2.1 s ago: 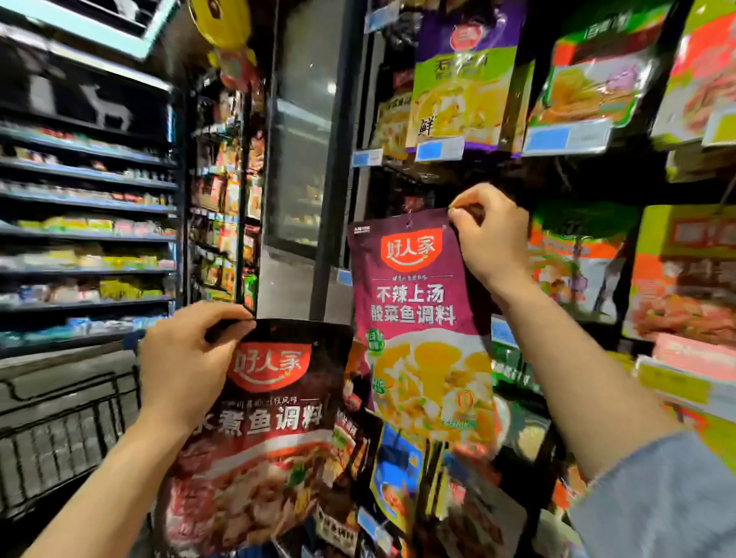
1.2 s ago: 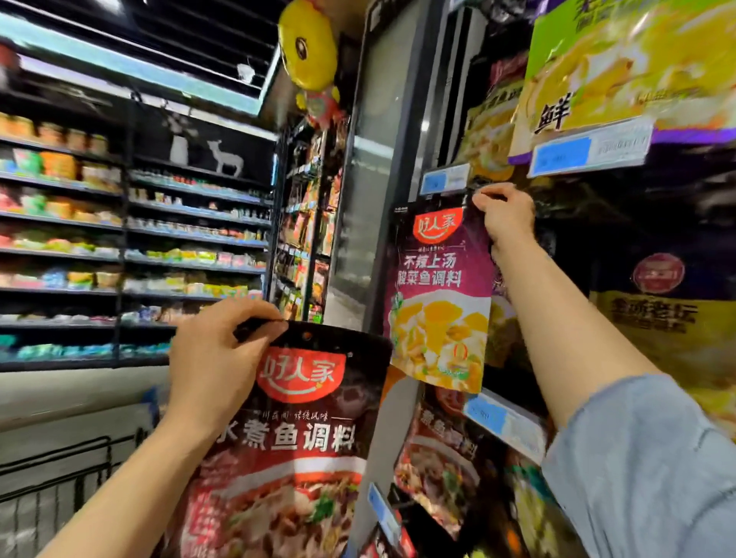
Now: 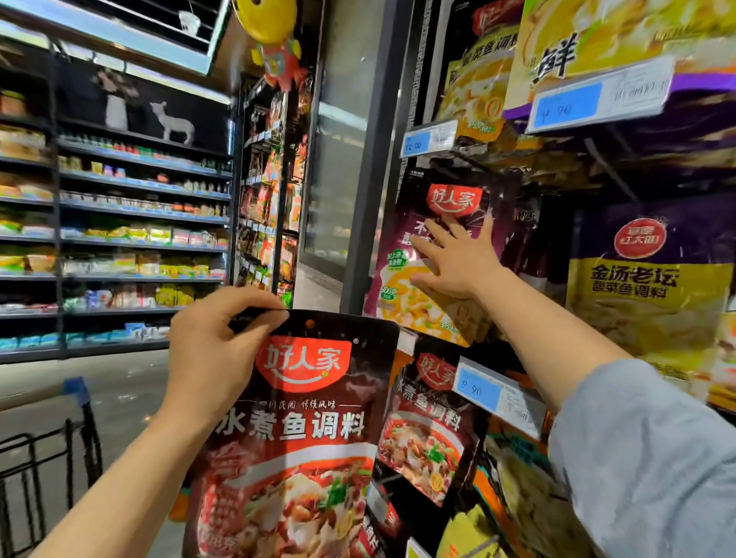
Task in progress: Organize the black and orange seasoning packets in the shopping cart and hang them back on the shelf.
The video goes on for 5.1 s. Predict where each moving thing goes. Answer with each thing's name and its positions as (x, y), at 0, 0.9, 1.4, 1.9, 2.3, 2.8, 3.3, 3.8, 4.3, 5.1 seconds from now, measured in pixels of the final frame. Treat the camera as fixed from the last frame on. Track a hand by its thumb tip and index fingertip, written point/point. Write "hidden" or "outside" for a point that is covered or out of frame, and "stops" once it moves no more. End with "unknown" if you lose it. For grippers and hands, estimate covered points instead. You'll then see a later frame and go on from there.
purple pickled fish seasoning packet: (439, 255) (471, 265) stops
black and red boiled fish seasoning packet: (293, 446) (333, 431) (445, 555) outside outside outside outside outside outside outside
orange boiled fish seasoning packet: hidden (456, 356) (619, 462) outside outside (499, 544) (504, 527) outside (502, 529) (489, 524)
left hand: (281, 316)/(286, 305) (275, 268)/(272, 258) (379, 328)/(379, 316) (365, 422)/(370, 415) (287, 475)/(295, 456) (273, 483)/(283, 459) (304, 485)/(305, 462) (307, 497)/(311, 472) (324, 502)/(326, 480) (321, 521)/(327, 510)
right hand: (410, 274)/(412, 232) (455, 342)/(402, 312) (593, 382)/(585, 371) outside (637, 552)/(616, 538) (575, 442)/(560, 430) (584, 427)/(568, 417) (573, 429)/(554, 418) (585, 422)/(567, 410) (473, 533)/(473, 475)

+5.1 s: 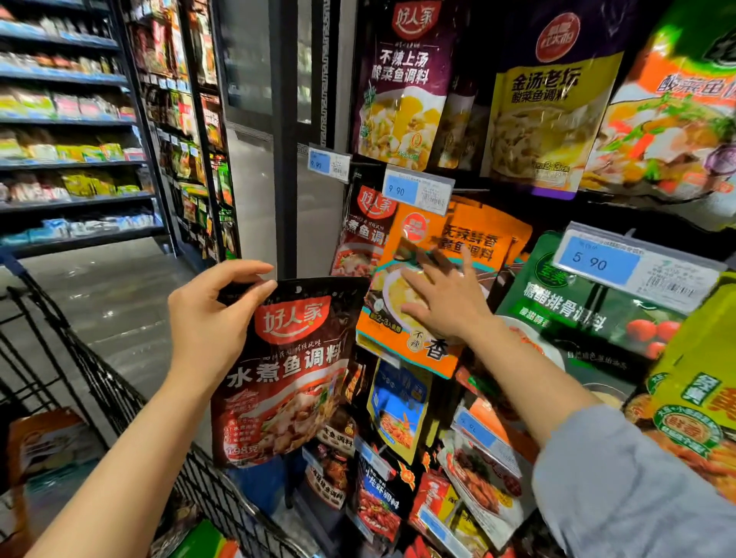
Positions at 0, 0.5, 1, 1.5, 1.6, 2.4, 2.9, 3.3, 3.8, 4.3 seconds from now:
black and red boiled fish seasoning packet: (285, 372) (302, 368) (365, 387) (371, 349) (349, 328) (341, 257) (335, 252) (334, 249) (331, 251) (352, 246)
orange boiled fish seasoning packet: (412, 293) (469, 258) stops
left hand: (274, 280)/(276, 265) (290, 286)/(289, 271) (325, 279)/(323, 256) (300, 293)/(262, 241) (297, 313)/(254, 261) (323, 267)/(298, 238) (315, 257)/(289, 228) (315, 275)/(287, 244) (311, 281)/(292, 247) (275, 340)/(263, 311)
right hand: (401, 302)/(403, 269) (400, 283)/(397, 260) (413, 294)/(409, 290) (401, 244)/(397, 240) (386, 227)/(382, 220) (369, 179)/(367, 177) (368, 177)/(370, 169) (369, 178)/(366, 171) (349, 220)/(350, 190) (336, 270)/(344, 233)

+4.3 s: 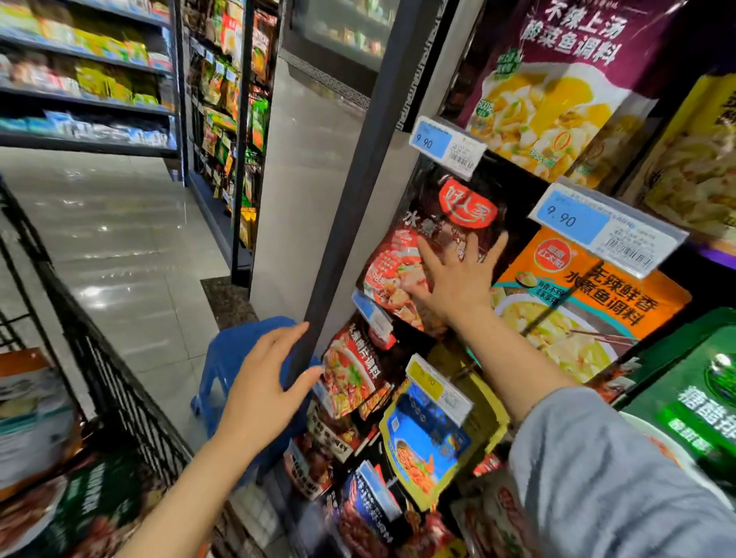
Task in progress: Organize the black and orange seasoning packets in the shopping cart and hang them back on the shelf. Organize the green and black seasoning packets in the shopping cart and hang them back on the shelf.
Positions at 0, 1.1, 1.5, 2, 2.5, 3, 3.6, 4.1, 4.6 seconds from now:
black and red boiled fish seasoning packet: (428, 253) hidden hidden hidden hidden (408, 262) (455, 260) (456, 268) (456, 268)
left hand: (323, 365)/(310, 317) outside outside outside outside (34, 468)/(11, 420) (341, 321)/(342, 284) (324, 332)/(324, 299) (82, 422)/(74, 399)
right hand: (403, 279)/(421, 233) outside outside/(188, 529) (178, 509)/(194, 456) (188, 458)/(204, 410) (195, 410)/(199, 366) (401, 270)/(400, 242) (384, 285)/(387, 265) (166, 398)/(172, 370)

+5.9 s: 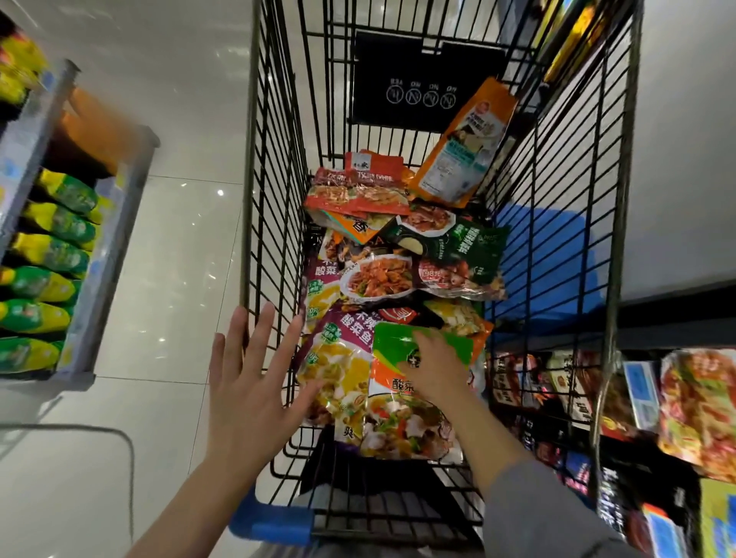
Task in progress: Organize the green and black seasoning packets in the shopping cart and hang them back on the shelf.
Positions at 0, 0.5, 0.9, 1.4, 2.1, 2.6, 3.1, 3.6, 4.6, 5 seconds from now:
green, orange and white pickled fish seasoning packet: (414, 391) (418, 435) (418, 435) (418, 435) (418, 435) (418, 435) (418, 435) (418, 435) (419, 353) (414, 335)
dark green spare rib seasoning packet: (449, 236) (449, 232) (407, 317) (392, 338) (358, 405) (395, 343) (371, 344) (395, 427) (467, 418) (483, 392)
black and red boiled fish seasoning packet: (458, 278) (438, 273) (413, 300) (409, 328) (407, 335) (428, 351) (425, 371) (394, 454) (436, 426) (442, 377)
left hand: (317, 375)/(292, 317) (320, 370)/(295, 319) (317, 371)/(295, 320) (318, 373)/(298, 320) (310, 374)/(314, 363) (313, 368)/(303, 321) (312, 370)/(303, 325) (308, 373)/(308, 332) (384, 299)/(394, 294) (399, 299)/(374, 266)
right hand: (397, 361)/(415, 328) (460, 267)/(454, 265) (427, 406)/(417, 390) (437, 339)/(450, 337) (355, 375)/(355, 378) (404, 275)/(399, 268) (414, 305)/(413, 282) (448, 433)/(444, 422) (541, 430)/(525, 435) (540, 386)/(525, 390)

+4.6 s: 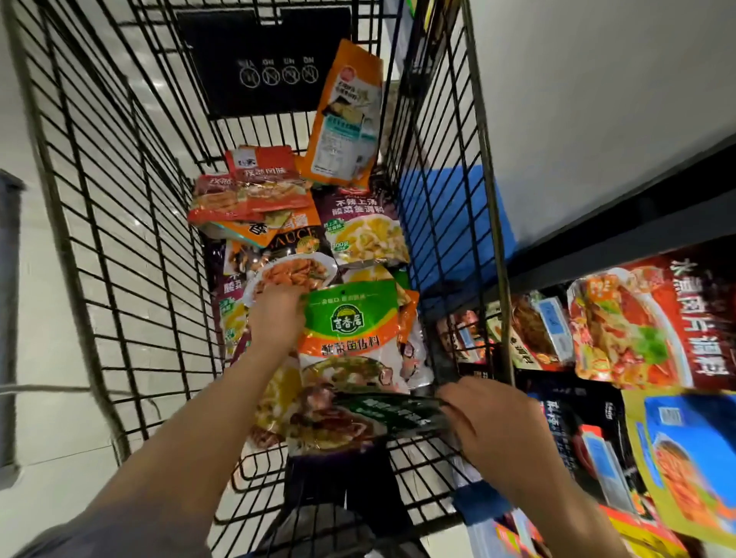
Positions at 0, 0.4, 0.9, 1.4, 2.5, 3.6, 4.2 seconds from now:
green, orange and white pickled fish seasoning packet: (348, 345) (342, 327) (368, 365) (345, 353) (366, 374) (309, 327) (332, 351)
dark green spare rib seasoning packet: (374, 414) (387, 384) (398, 380) (409, 374) (381, 243) (389, 257) (399, 252)
black and red boiled fish seasoning packet: (345, 431) (344, 378) (360, 369) (365, 354) (350, 211) (370, 225) (365, 222)
orange and black chicken sauce packet: (287, 251) (287, 251) (301, 302) (284, 287) (310, 307) (314, 261) hidden
left hand: (293, 302)/(305, 293) (313, 297)/(282, 268) (342, 369)/(318, 326) (287, 311)/(285, 314) (301, 355)/(305, 332) (262, 273)/(248, 273) (292, 286)/(304, 275)
right hand: (451, 401)/(442, 408) (442, 358)/(432, 364) (448, 357)/(449, 369) (466, 357)/(462, 365) (434, 216)/(436, 220) (444, 256)/(437, 244) (439, 241)/(445, 243)

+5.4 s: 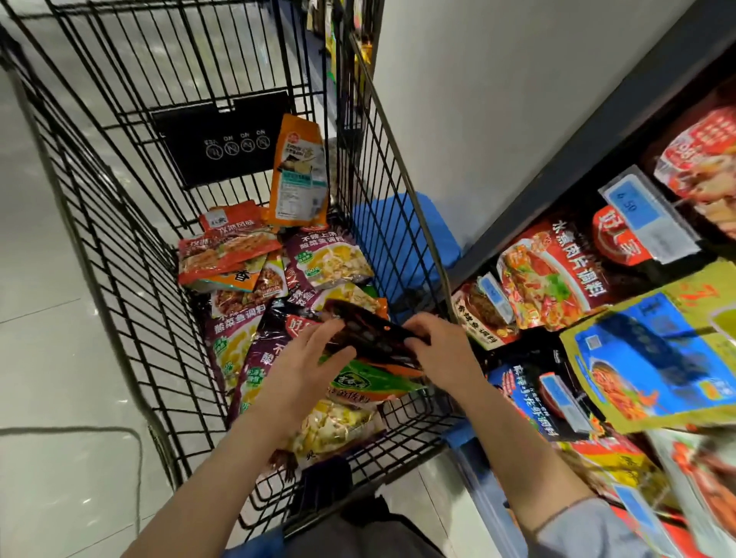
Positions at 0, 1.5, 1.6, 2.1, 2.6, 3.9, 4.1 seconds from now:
green, orange and white pickled fish seasoning packet: (362, 385) (476, 397) (500, 380) (542, 300) (560, 246) (680, 311) (717, 336)
dark green spare rib seasoning packet: (374, 337) hidden hidden hidden hidden outside outside
black and red boiled fish seasoning packet: (370, 322) outside outside outside outside outside outside
orange and black chicken sauce packet: (400, 370) (639, 270) (695, 244) outside (726, 190) outside outside
left hand: (365, 374)/(361, 332) (443, 259)/(486, 213) (488, 214)/(534, 185) (569, 131)/(596, 120) (538, 139)/(602, 125) (696, 143)/outside outside
right hand: (408, 336)/(398, 331) outside unknown

